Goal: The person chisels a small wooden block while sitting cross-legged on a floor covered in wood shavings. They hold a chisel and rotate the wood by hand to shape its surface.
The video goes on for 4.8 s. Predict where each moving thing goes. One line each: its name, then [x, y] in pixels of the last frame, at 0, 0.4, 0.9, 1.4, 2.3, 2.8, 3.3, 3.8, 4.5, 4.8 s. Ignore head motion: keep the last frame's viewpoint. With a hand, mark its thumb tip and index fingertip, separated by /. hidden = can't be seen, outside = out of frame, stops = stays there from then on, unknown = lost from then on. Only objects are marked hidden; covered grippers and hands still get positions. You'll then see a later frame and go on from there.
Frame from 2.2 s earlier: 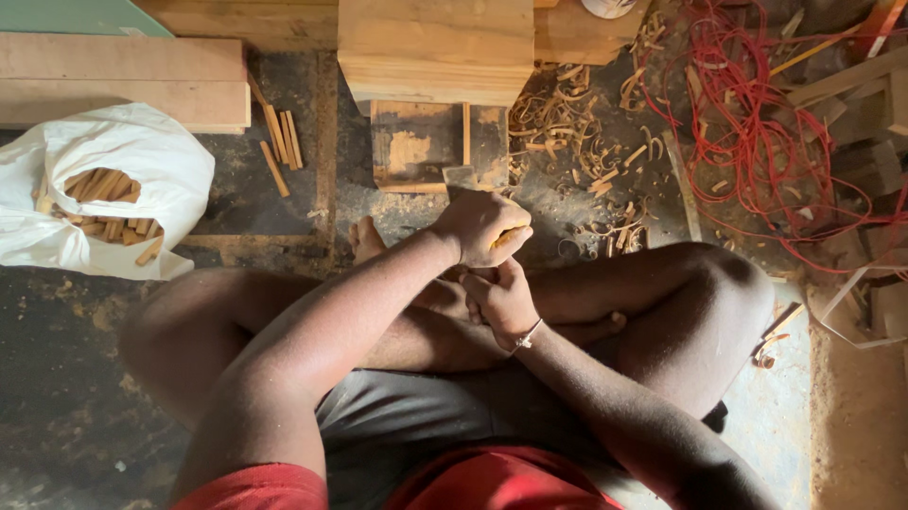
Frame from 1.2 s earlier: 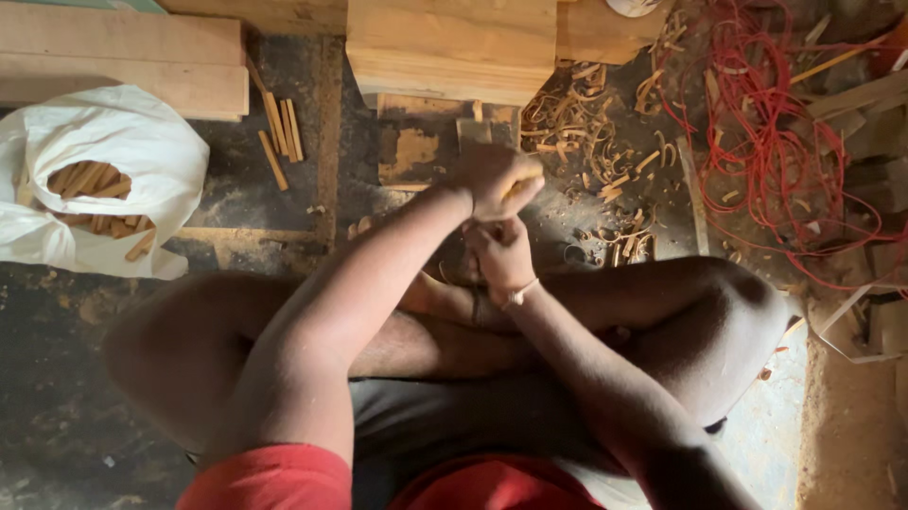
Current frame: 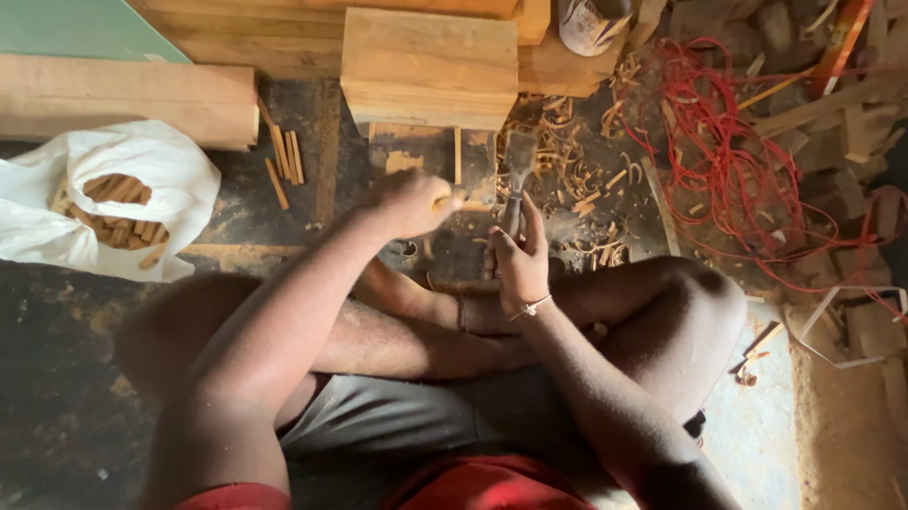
wide-blade chisel: [515, 195] [462, 207] [453, 199] [454, 186] [461, 147] [555, 167] [538, 193] [509, 206] [488, 224] [482, 266]
small wooden stick: [458, 156] [458, 156] [458, 156] [458, 156] [458, 156] [458, 156] [458, 156] [453, 138] [455, 146] [457, 133]
left hand: [453, 205]/[434, 217] [521, 256]/[508, 256] [521, 251]/[504, 253] [523, 238]/[501, 243] [526, 181]/[512, 183] [579, 227]/[571, 223] [423, 118]/[420, 97] [455, 178]/[454, 163] [452, 178]/[454, 157] [507, 217]/[495, 217]
right hand: [492, 232]/[519, 190] [461, 292]/[464, 277] [454, 290]/[457, 289] [452, 272]/[457, 277] [451, 225]/[459, 223] [526, 234]/[542, 213] [518, 219]/[543, 189] [493, 233]/[512, 197] [469, 264]/[492, 219] [464, 281]/[479, 243]

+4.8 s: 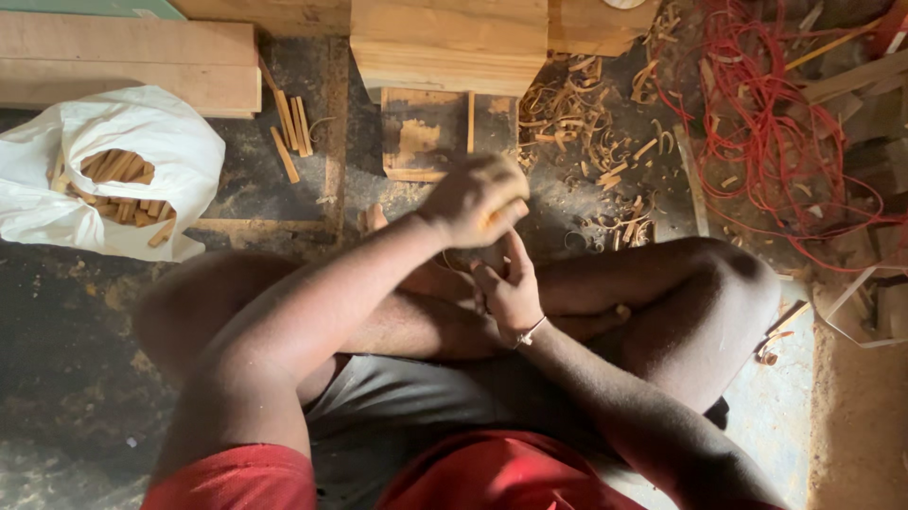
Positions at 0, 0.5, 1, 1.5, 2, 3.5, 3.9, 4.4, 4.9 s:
wide-blade chisel: [497, 252] [462, 159] [466, 150] [466, 133] [471, 134] [535, 177] [532, 173] [528, 192] [504, 216]
left hand: [526, 202]/[513, 202] [530, 211]/[514, 209] [534, 200]/[515, 201] [536, 181]/[523, 183] [539, 184]/[523, 185] [439, 125]/[466, 105] [430, 180]/[436, 187] [518, 144]/[510, 143] [535, 139]/[522, 148]
right hand: [477, 267]/[495, 228] [461, 252]/[463, 247] [458, 243]/[460, 243] [459, 222]/[460, 227] [464, 228]/[458, 230] [510, 204]/[543, 163] [520, 210]/[533, 170] [512, 235]/[523, 193] [481, 258]/[506, 217]

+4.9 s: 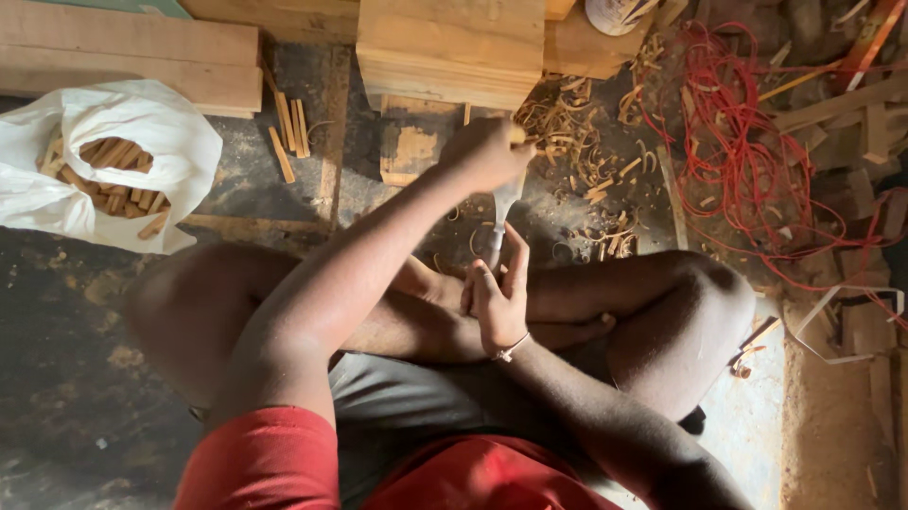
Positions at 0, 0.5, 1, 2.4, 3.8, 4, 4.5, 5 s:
wide-blade chisel: [501, 224] [475, 182] [465, 169] [480, 206] [476, 137] [473, 132] [471, 124] [543, 151]
left hand: [532, 151]/[519, 159] [527, 252]/[512, 252] [522, 229]/[506, 233] [469, 140]/[480, 133] [540, 181]/[530, 182] [536, 180]/[524, 182] [535, 176]/[520, 181] [505, 114]/[497, 100]
right hand: [476, 264]/[502, 225] [467, 274]/[469, 268] [461, 259]/[461, 256] [468, 260]/[489, 211] [468, 220]/[472, 221] [468, 214]/[470, 213] [465, 202]/[469, 204] [501, 188]/[538, 139]

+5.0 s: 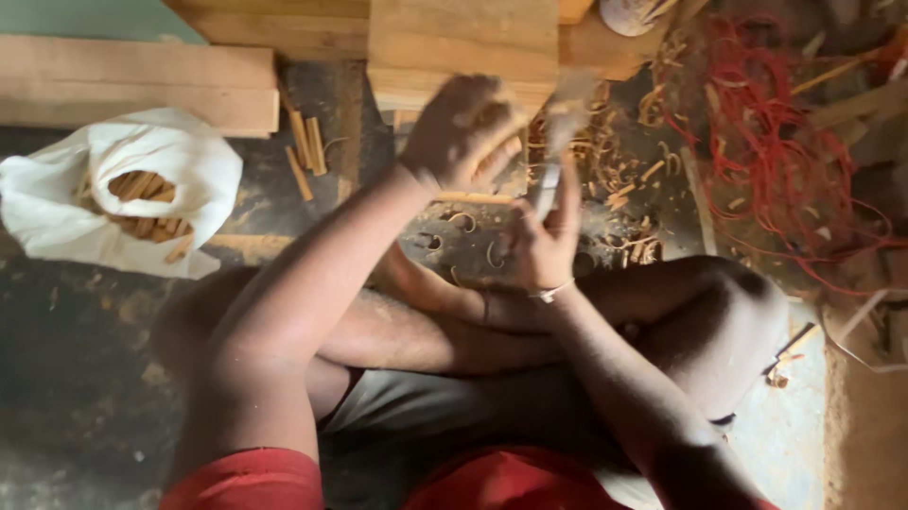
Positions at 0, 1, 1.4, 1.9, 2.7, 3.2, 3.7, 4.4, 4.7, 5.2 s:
wide-blade chisel: [552, 170] [514, 216] [508, 258] [475, 187] [476, 161] [476, 138] [482, 111] [475, 166] [476, 141] [485, 112]
left hand: [511, 136]/[503, 122] [473, 174]/[474, 155] [519, 211]/[528, 202] [537, 247]/[520, 246] [538, 217]/[516, 214] [539, 187]/[519, 188] [546, 155]/[535, 154] [542, 220]/[528, 220] [541, 193]/[521, 194] [545, 156]/[538, 156]
right hand: [511, 208]/[547, 157] [490, 245]/[514, 204] [494, 275]/[518, 227] [472, 283]/[479, 277] [471, 249]/[477, 244] [471, 221]/[479, 220] [476, 202]/[482, 194] [471, 262]/[477, 250] [468, 230]/[469, 229] [470, 202]/[477, 190]

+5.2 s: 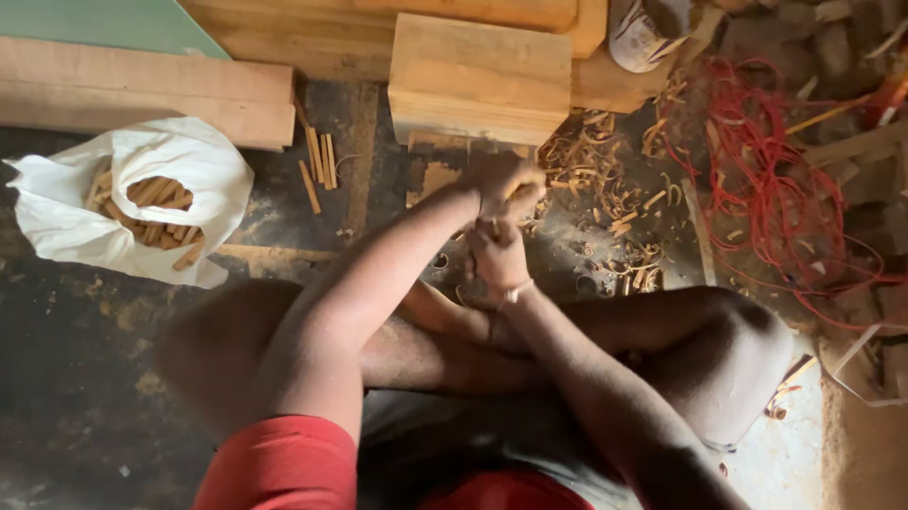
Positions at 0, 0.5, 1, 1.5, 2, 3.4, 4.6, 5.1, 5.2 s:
wide-blade chisel: [484, 150] [554, 219] [514, 241] [498, 260] [473, 174] [474, 153] [513, 222] [490, 240] [517, 229]
small wooden stick: [483, 171] [483, 171] [477, 175] [478, 147] [478, 147] [478, 147] [492, 172] [508, 176] [507, 177]
left hand: [541, 193]/[534, 192] [480, 150]/[472, 147] [471, 214]/[471, 200] [498, 213]/[499, 213] [531, 223]/[527, 217] [532, 193]/[522, 200] [484, 191]/[487, 191] [493, 209]/[506, 184] [499, 213]/[514, 202]
right hand: [469, 235]/[476, 224] [528, 254]/[565, 210] [495, 270]/[519, 225] [484, 279]/[506, 231] [465, 260]/[471, 256] [464, 241]/[468, 244] [494, 251]/[521, 209] [472, 257]/[482, 208] [489, 260]/[517, 215]

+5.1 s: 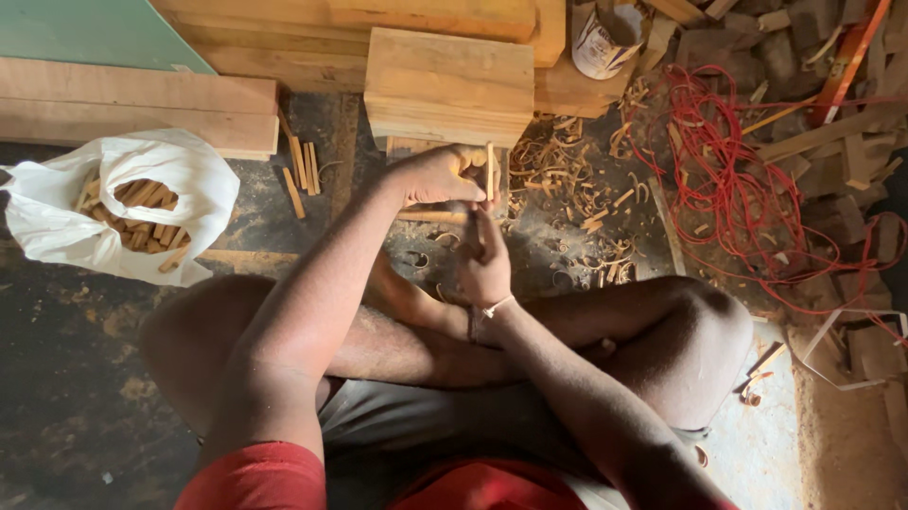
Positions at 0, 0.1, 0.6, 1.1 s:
wide-blade chisel: [474, 229] [499, 220] [477, 229] [478, 228]
small wooden stick: [490, 171] [487, 171] [482, 189] [482, 188]
left hand: [475, 199]/[486, 176] [480, 201]/[495, 191] [484, 203]/[491, 201] [483, 197]/[490, 198]
right hand: [457, 247]/[465, 198] [474, 251]/[499, 207] [461, 251]/[482, 211] [460, 249]/[484, 214]

